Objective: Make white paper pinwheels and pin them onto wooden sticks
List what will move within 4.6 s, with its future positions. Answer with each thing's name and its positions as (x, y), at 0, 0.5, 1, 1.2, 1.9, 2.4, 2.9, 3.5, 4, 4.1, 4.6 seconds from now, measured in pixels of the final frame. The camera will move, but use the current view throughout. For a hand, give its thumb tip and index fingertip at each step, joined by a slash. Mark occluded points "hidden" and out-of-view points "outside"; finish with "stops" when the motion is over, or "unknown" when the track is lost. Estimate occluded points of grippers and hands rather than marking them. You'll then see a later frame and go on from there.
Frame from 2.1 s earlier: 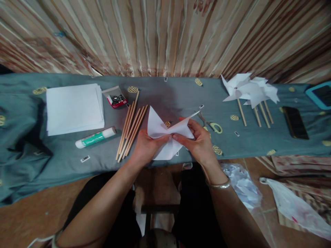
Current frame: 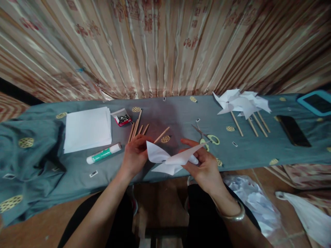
white paper pinwheel: (171, 158) (176, 162) (179, 163) (180, 168) (180, 175) (181, 181) (180, 180) (175, 152) (172, 153) (173, 152) (170, 160)
wooden stick: (154, 142) (165, 153) (172, 156) (174, 156) (164, 158) (176, 163) (176, 164) (163, 181) (153, 192) stops
left hand: (157, 146)/(155, 145) (164, 161)/(159, 163) (166, 167)/(163, 162) (165, 167)/(162, 162) (165, 161)/(165, 160) (167, 172)/(166, 176) (171, 173)/(167, 178) (169, 172)/(171, 169) (164, 180)/(165, 183) (166, 180)/(166, 182) (168, 167)/(167, 162)
right hand: (179, 160)/(181, 143) (187, 160)/(188, 139) (190, 163)/(195, 140) (189, 167)/(191, 144) unknown

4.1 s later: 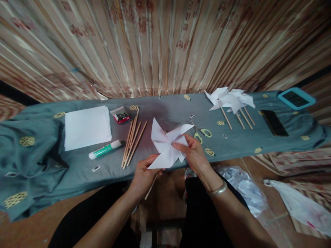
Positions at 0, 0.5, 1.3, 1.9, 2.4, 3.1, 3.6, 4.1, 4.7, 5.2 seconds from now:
white paper pinwheel: (170, 143) (167, 149) (166, 151) (168, 147) (174, 151) (164, 164) (160, 167) (160, 166) (161, 164) (162, 163)
wooden stick: (155, 179) (155, 179) (155, 179) (154, 181) (161, 191) (158, 217) (156, 215) (158, 213) stops
left hand: (165, 168)/(165, 170) (166, 155)/(165, 152) (169, 153)/(167, 150) (163, 148)/(168, 151) (171, 175)/(172, 179) (165, 190)/(166, 193) (163, 192)/(165, 194) (164, 190)/(167, 184) (163, 186)/(167, 181) (162, 186)/(168, 181)
right hand: (173, 144)/(174, 139) (170, 150)/(170, 141) (168, 153)/(171, 145) (170, 147)/(171, 141) (176, 151)/(176, 145) (163, 165)/(165, 155) (163, 165)/(164, 154) (164, 164)/(162, 154) (165, 163)/(164, 157) (165, 163)/(168, 159)

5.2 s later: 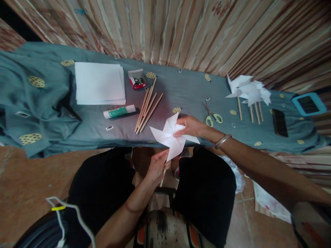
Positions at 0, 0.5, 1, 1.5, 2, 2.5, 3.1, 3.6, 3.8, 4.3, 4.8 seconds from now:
white paper pinwheel: (172, 135) (172, 134) (172, 134) (172, 134) (172, 134) (174, 134) (194, 101) (189, 74) (184, 74) (189, 67) (203, 85)
wooden stick: (164, 172) (164, 171) (164, 171) (164, 171) (164, 171) (165, 171) (178, 145) (178, 116) (175, 115) (177, 107) (183, 116)
left hand: (174, 152)/(176, 151) (174, 152)/(176, 152) (173, 151)/(174, 154) (172, 151)/(173, 155) (173, 152)/(173, 153) (176, 151)/(176, 153) (194, 123)/(191, 127) (192, 97)/(188, 99) (186, 97)/(182, 97) (183, 102)/(179, 101) (188, 113)/(186, 111)
right hand: (174, 136)/(177, 133) (174, 136)/(180, 132) (174, 136)/(180, 133) (174, 136)/(178, 133) (174, 136)/(176, 133) (175, 135)/(177, 131) (229, 87)/(204, 89) (173, 121)/(170, 125) (169, 119)/(166, 124) (179, 109)/(176, 113) (225, 91)/(222, 90)

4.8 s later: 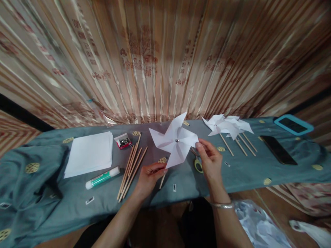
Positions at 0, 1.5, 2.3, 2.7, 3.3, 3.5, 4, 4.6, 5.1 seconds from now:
white paper pinwheel: (176, 141) (175, 142) (170, 140) (174, 141) (171, 139) (170, 138) (176, 141) (171, 139) (167, 135)
wooden stick: (165, 174) (165, 170) (163, 165) (167, 168) (165, 171) (164, 169) (168, 172) (164, 170) (167, 168)
right hand: (197, 144)/(196, 141) (192, 149)/(191, 147) (193, 156)/(189, 159) (178, 157)/(178, 148) (171, 169)/(170, 167) (179, 171)/(177, 172) (194, 156)/(196, 149) (160, 192)/(159, 194) (167, 177)/(167, 176)

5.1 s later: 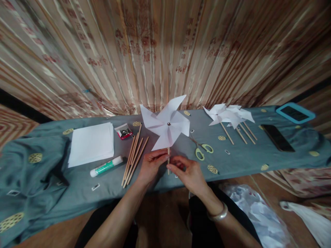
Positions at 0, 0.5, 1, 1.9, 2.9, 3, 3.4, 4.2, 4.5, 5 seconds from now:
white paper pinwheel: (169, 124) (175, 129) (178, 131) (165, 130) (174, 133) (173, 133) (170, 131) (175, 134) (174, 132) (162, 125)
wooden stick: (169, 156) (170, 160) (169, 161) (168, 157) (172, 159) (171, 165) (170, 158) (174, 161) (173, 163) (169, 152)
left hand: (171, 156)/(169, 151) (172, 160)/(172, 157) (171, 160)/(171, 157) (169, 158)/(169, 155) (174, 162)/(174, 159) (173, 161)/(174, 159) (172, 160)/(171, 158) (174, 164)/(174, 161) (174, 161)/(174, 159) (173, 158)/(170, 153)
right hand: (169, 164)/(169, 163) (207, 140)/(204, 135) (198, 144)/(200, 140) (168, 164)/(168, 155) (185, 152)/(187, 143) (179, 157)/(180, 148) (177, 161)/(176, 161) (191, 149)/(194, 141) (175, 160)/(177, 148) (171, 166)/(171, 163)

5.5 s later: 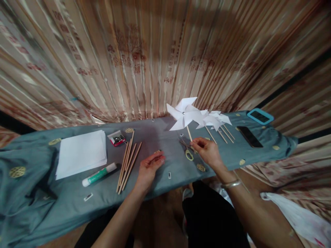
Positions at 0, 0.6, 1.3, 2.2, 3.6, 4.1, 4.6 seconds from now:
white paper pinwheel: (184, 114) (199, 120) stops
wooden stick: (189, 134) (204, 132) (205, 137) stops
white square paper sheet: (81, 153) (81, 153) (81, 153) (81, 153) (97, 149) (160, 149) (168, 151)
left hand: (166, 159)/(163, 153) (166, 168)/(165, 164) (156, 170)/(160, 176) (142, 168)/(150, 168) (156, 171)/(155, 156) (165, 170)/(164, 152) (163, 167)/(160, 149)
right hand: (191, 142)/(190, 144) (205, 138)/(207, 139) (149, 161)/(150, 150) (143, 157)/(144, 144) (112, 147)/(118, 155) (171, 145)/(172, 151) (171, 170)/(167, 171)

